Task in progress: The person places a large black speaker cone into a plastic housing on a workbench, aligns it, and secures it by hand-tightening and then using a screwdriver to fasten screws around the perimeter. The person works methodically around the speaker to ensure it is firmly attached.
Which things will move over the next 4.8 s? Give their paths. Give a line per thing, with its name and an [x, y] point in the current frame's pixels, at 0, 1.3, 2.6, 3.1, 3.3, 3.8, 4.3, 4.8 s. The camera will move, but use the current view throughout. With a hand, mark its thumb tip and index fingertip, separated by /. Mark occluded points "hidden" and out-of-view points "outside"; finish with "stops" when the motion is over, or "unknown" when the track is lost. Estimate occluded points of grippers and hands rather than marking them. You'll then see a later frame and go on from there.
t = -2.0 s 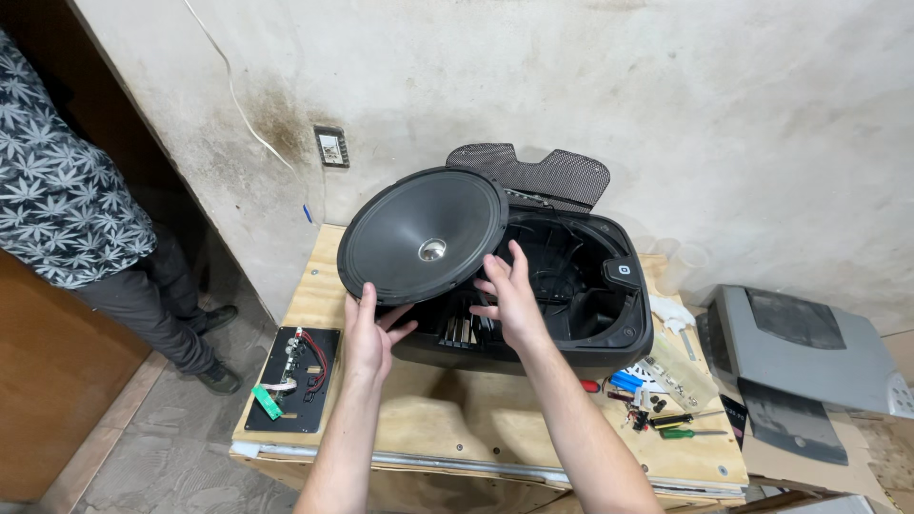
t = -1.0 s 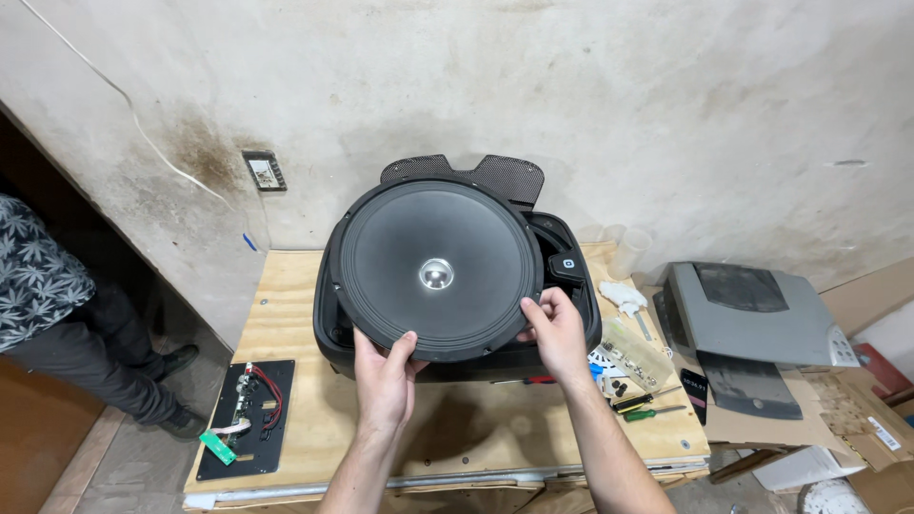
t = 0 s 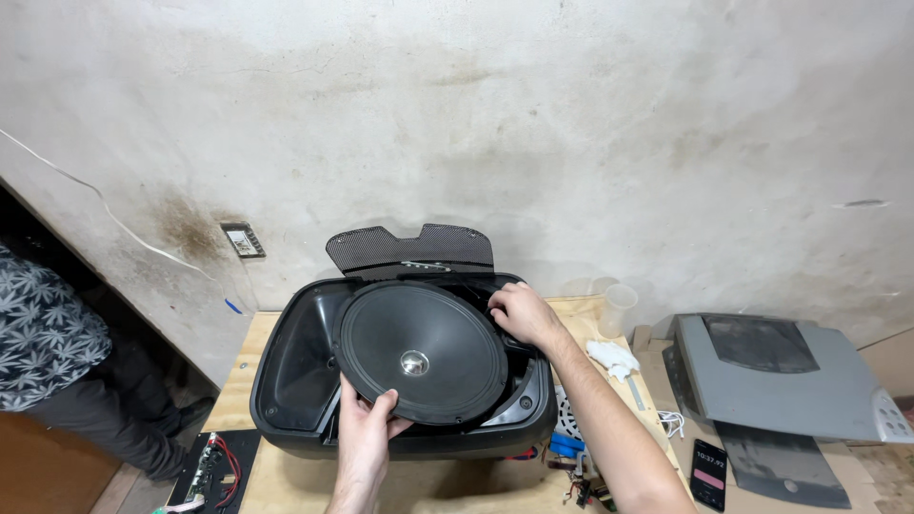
large black speaker cone: [418, 353] [450, 362] [440, 357] [444, 357] [441, 356] [436, 349] [432, 349] [429, 353]
left hand: [393, 393]/[364, 353] [409, 394]/[398, 375] [405, 396]/[368, 365] [395, 389]/[370, 352] [397, 396]/[369, 355] [402, 404]/[365, 349] [408, 418]/[366, 350] [406, 417]/[363, 353]
right hand: [492, 310]/[490, 309] [507, 304]/[492, 295] [513, 304]/[497, 292] [502, 308]/[493, 295] [497, 316]/[494, 309] [442, 425]/[446, 408] [441, 425]/[457, 416] [439, 425]/[452, 417]

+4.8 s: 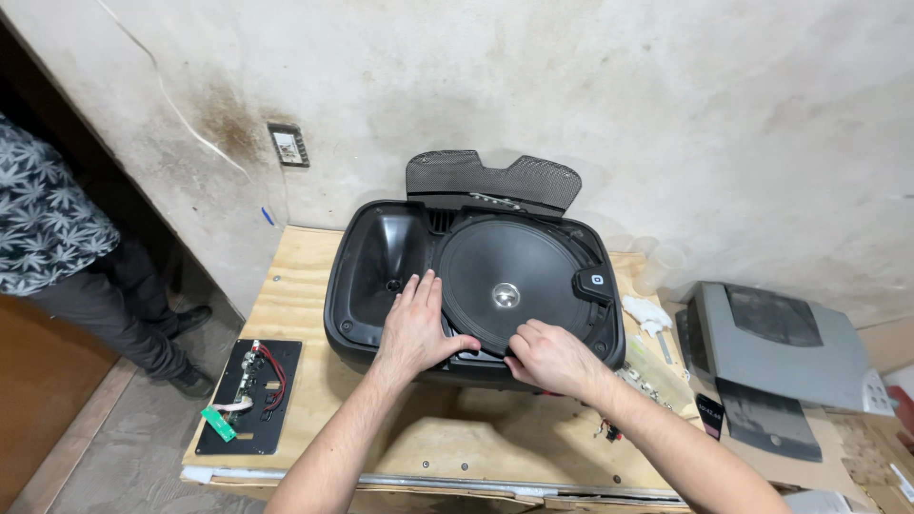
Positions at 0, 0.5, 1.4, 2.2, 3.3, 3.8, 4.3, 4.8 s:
left hand: [481, 349]/[436, 282] [486, 340]/[445, 289] [462, 333]/[467, 324] [461, 333]/[466, 324] [461, 330]/[462, 317] [455, 330]/[460, 315] [453, 330]/[455, 308] [454, 331]/[455, 308]
right hand: [510, 360]/[524, 353] [514, 355]/[528, 353] [522, 363]/[522, 359] [512, 358]/[511, 358] [499, 349]/[497, 350] [489, 346]/[487, 347] [485, 343]/[481, 344] [495, 350]/[494, 352]

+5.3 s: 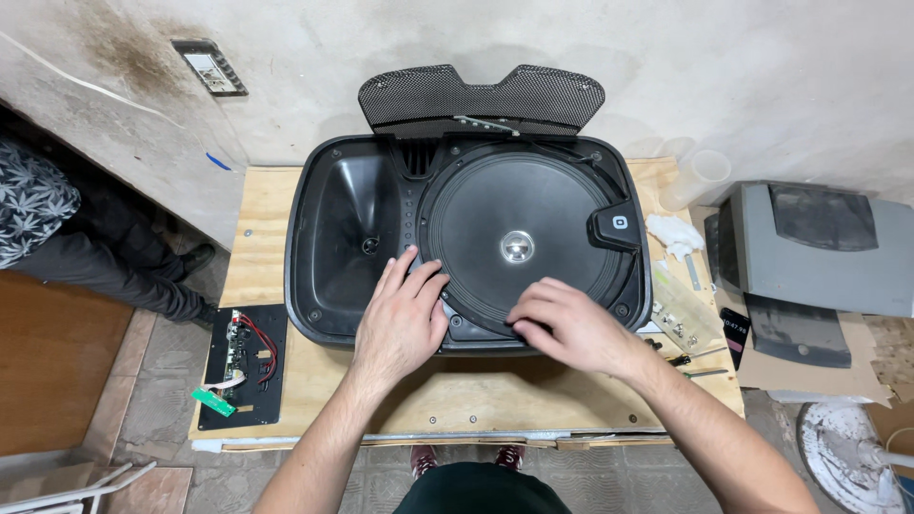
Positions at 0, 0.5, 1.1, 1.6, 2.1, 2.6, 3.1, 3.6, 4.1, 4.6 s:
right hand: [516, 323]/[514, 323] [479, 363]/[484, 331] [478, 361]/[505, 341] [487, 360]/[518, 344] [485, 356]/[504, 336] [492, 355]/[512, 339] [496, 352]/[506, 337] [505, 331]/[506, 327] stops

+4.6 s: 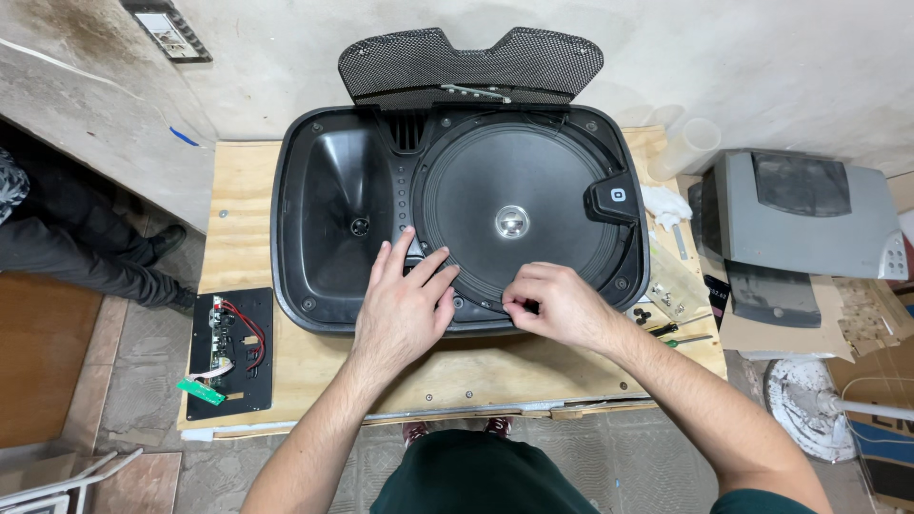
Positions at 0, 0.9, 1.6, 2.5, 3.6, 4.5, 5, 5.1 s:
left hand: [449, 290]/[455, 268] [462, 286]/[463, 266] [550, 301]/[538, 264] [552, 297]/[537, 265] [487, 303]/[465, 269] [477, 300]/[473, 270] [500, 334]/[475, 266] [498, 340]/[480, 269]
right hand: [507, 304]/[510, 304] [553, 300]/[552, 293] [598, 321]/[609, 282] [586, 309]/[603, 277] [474, 326]/[478, 279] [483, 335]/[472, 277] [486, 338]/[486, 280] [506, 340]/[515, 268]

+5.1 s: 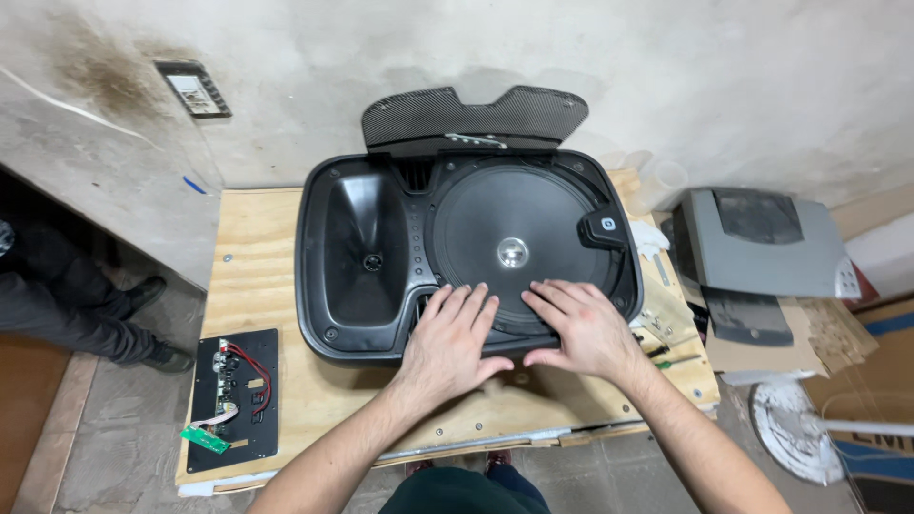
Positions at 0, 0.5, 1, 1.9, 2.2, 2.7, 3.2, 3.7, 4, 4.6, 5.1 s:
left hand: [514, 366]/[493, 299] [537, 361]/[505, 299] [542, 355]/[517, 297] stops
right hand: [521, 366]/[524, 297] [562, 357]/[566, 297] [667, 341]/[662, 334] [701, 323]/[697, 323] [676, 310]/[673, 305] [628, 307]/[623, 288] [623, 301]/[616, 297] [627, 302]/[620, 301] [626, 302]/[618, 299] [628, 304]/[622, 303] [621, 301]/[616, 302]

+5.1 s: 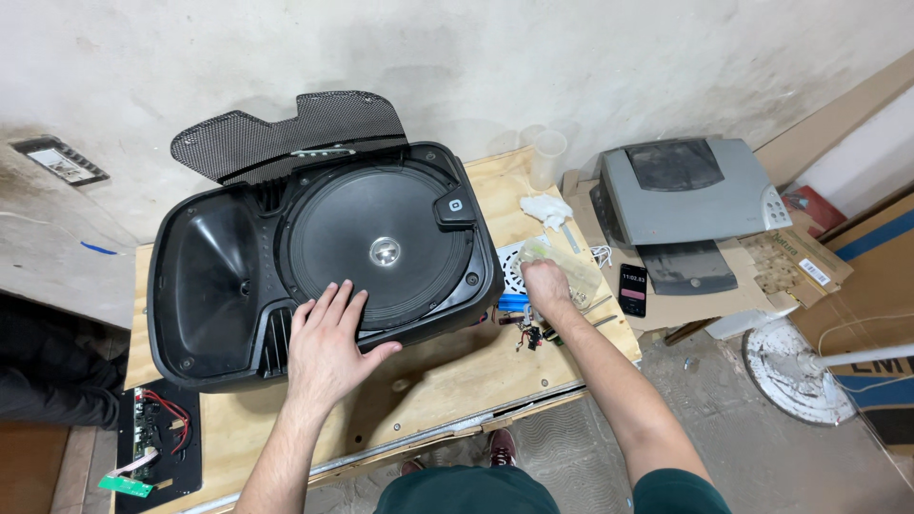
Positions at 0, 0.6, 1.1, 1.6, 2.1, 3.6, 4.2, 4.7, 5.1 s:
small metal screw: hidden hidden hidden [528, 250] [373, 256] [400, 242] [395, 246] [405, 250] [419, 302]
small metal screw: hidden hidden hidden hidden hidden [395, 244] [392, 248] [398, 254] [401, 262]
left hand: [398, 345]/[364, 293] [397, 345]/[362, 294] [396, 347]/[361, 294] [398, 346]/[361, 295] [378, 281]/[366, 240] [388, 243]/[396, 234] [387, 251]/[397, 244] [390, 257]/[398, 251] [394, 260]/[399, 256]
right hand: [530, 276]/[527, 278] [527, 277]/[526, 278] [529, 280]/[530, 279] [532, 254]/[529, 252] [381, 257]/[376, 249] [404, 250]/[400, 234] [402, 244]/[395, 238] [411, 253]/[402, 246] [432, 298]/[423, 300]

